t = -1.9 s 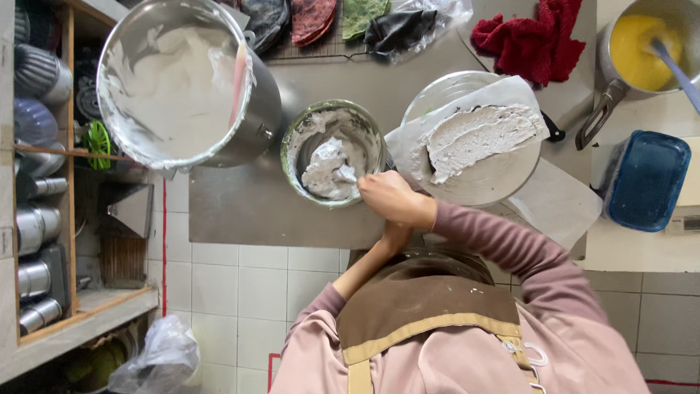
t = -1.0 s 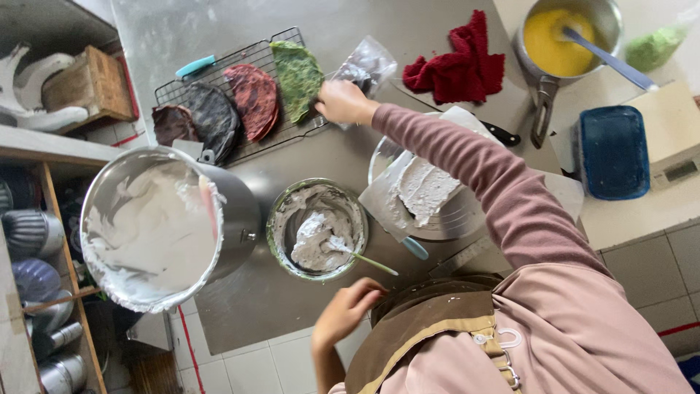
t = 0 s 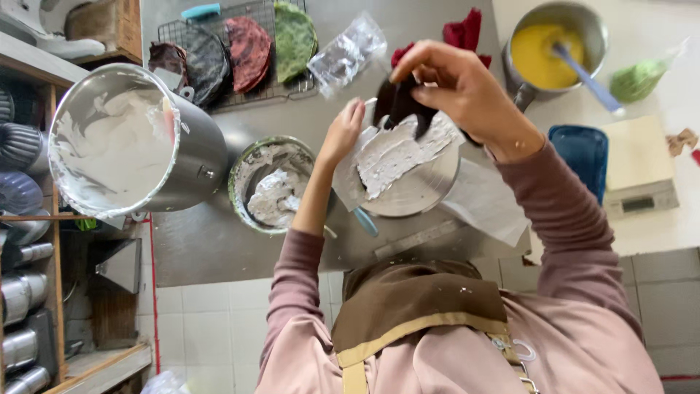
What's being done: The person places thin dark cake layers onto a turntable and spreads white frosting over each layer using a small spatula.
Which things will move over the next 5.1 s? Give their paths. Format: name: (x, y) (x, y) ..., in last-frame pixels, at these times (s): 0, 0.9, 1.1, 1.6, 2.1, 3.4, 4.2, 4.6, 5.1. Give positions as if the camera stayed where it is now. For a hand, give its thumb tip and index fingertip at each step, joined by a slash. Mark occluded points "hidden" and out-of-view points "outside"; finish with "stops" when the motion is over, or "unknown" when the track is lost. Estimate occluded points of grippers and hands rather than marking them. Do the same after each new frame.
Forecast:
thin dark half-round cake layer: (400, 103) (443, 121) (432, 131) (423, 152) (404, 161) (388, 122) (393, 145) (395, 149) (395, 151)
left hand: (361, 106)/(359, 96) (383, 205)/(361, 217) (401, 220)/(379, 226) (412, 197)/(385, 176) (394, 153)/(393, 147) (348, 136)/(347, 133) (360, 174)/(362, 168) (364, 189)/(372, 185) (379, 189)/(380, 182)
right hand: (413, 96)/(400, 83) (443, 107)/(431, 86) (434, 117)/(422, 96) (422, 150)/(407, 135) (421, 173)/(410, 160) (428, 106)/(419, 99) (440, 139)/(427, 141) (445, 136)/(433, 145) (436, 161)/(424, 170)

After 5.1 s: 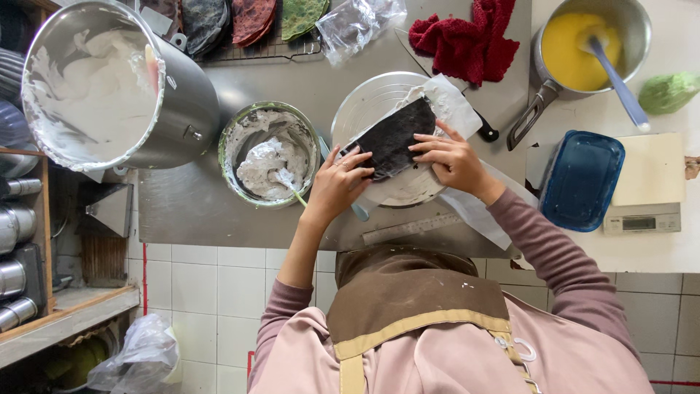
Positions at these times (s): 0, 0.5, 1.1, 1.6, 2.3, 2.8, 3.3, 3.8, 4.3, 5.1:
small green-handled spatula: (295, 193) (295, 193) (295, 193) (295, 193) (295, 193) (273, 199) (265, 195) (275, 197) (403, 168) (373, 175)
thin dark half-round cake layer: (392, 139) (397, 137) (397, 137) (406, 140) (383, 141) stops
left hand: (368, 179)/(370, 172) (392, 159)/(384, 132) (399, 153)/(372, 120) (397, 153)/(361, 121) (326, 157)/(298, 132) (236, 208)/(240, 202) (218, 208)/(232, 191) (216, 214)/(227, 199) (316, 188)/(321, 177) (327, 177)/(342, 175)
right hand: (433, 156)/(418, 164) (420, 147)/(416, 126) (405, 155)/(419, 121) (443, 136)/(453, 105) (386, 159)/(382, 128) (284, 218)/(289, 201) (289, 201)/(287, 197) (302, 207)/(296, 213) (420, 193)/(418, 194) (390, 195)/(393, 199)

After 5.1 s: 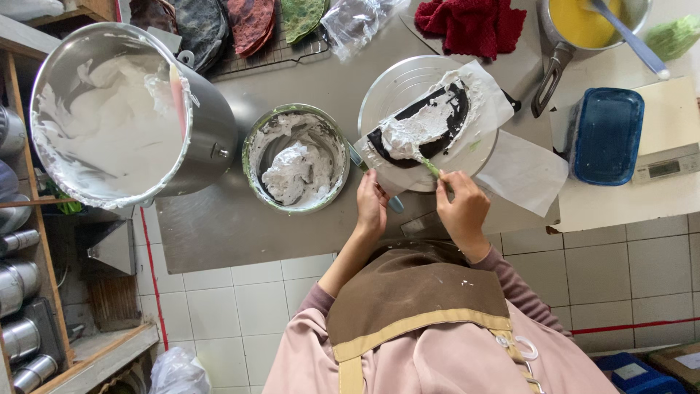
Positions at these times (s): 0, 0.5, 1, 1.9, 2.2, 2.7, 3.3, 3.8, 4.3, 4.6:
small green-handled spatula: (424, 161) (485, 137) (458, 149) (523, 120) (439, 158) (461, 152) (413, 171) (409, 180) (405, 176) (427, 158)
right hand: (443, 178)/(447, 182) (500, 155)/(502, 157) (481, 161)/(482, 164) (529, 146)/(530, 149) (453, 173)/(454, 173) (472, 164)/(474, 169) (429, 188)/(431, 186) (435, 190)/(439, 192) (421, 190)/(423, 189) (442, 179)/(440, 178)

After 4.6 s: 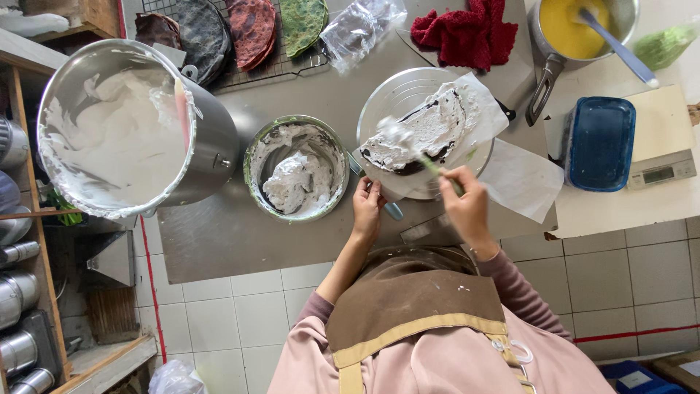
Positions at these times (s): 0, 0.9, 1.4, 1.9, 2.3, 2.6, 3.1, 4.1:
small green-handled spatula: (423, 160) (424, 169) (394, 179) (471, 158) (435, 179) (508, 144) (496, 151) (469, 151)
left hand: (376, 181)/(380, 176) (375, 180)/(379, 176) (377, 183)/(380, 178) (375, 181)/(378, 177) (372, 178)/(377, 172) (371, 177)/(376, 171) (367, 171)/(372, 164) (371, 179)/(376, 174)
right hand: (439, 181)/(437, 180) (441, 187)/(442, 188) (424, 193)/(422, 192) (481, 176)/(481, 184) (451, 195)/(456, 202) (515, 168)/(514, 174) (510, 170)/(513, 173) (478, 162)/(478, 169)

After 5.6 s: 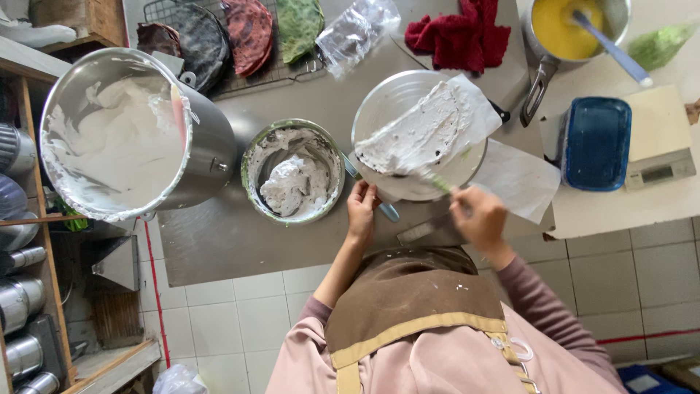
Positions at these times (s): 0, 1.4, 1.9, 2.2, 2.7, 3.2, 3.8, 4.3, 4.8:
small green-handled spatula: (431, 177) (475, 166) (468, 171) (487, 165) (473, 153) (388, 192) (391, 186) (413, 178) (445, 155)
left hand: (372, 186)/(376, 181) (357, 172)/(361, 166) (357, 172)/(361, 166) (356, 173)/(361, 168) (361, 180)/(366, 177) (377, 191)/(380, 189) stops
right hand: (460, 191)/(463, 195) (502, 179)/(504, 179) (503, 183)/(505, 181) (513, 180)/(515, 179) (489, 171)/(490, 172) (415, 203)/(415, 200) (412, 200)/(414, 198) (427, 191)/(430, 192) (451, 169)/(452, 173)

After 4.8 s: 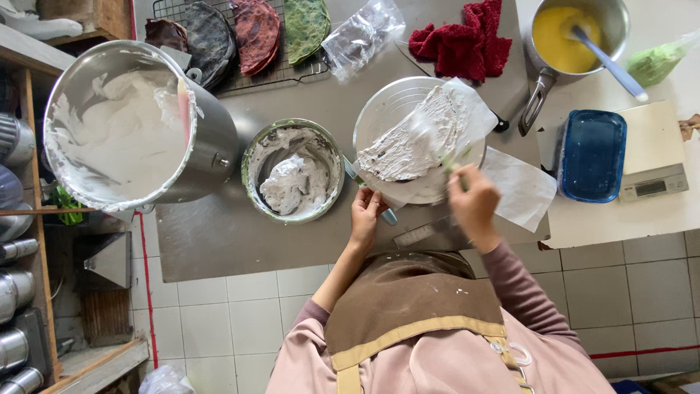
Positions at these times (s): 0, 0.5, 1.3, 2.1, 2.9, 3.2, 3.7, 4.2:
small green-handled spatula: (446, 160) (452, 156) (355, 176) (331, 214) stops
thin dark half-round cake layer: (209, 43) (209, 43) (209, 43) (209, 43) (206, 42) outside (324, 79) (409, 135)
left hand: (376, 192)/(380, 190) (375, 191)/(379, 189) (374, 209)/(378, 190) (248, 215)/(262, 206) (235, 201)/(251, 190) (248, 193)/(263, 179) (304, 106)/(261, 59) (399, 122)/(390, 108)
right hand: (452, 173)/(453, 177) (456, 177)/(457, 174) (377, 191)/(375, 183) (224, 57)/(218, 53) (196, 34)/(194, 37) outside (279, 36)/(281, 25) (436, 147)/(434, 130)

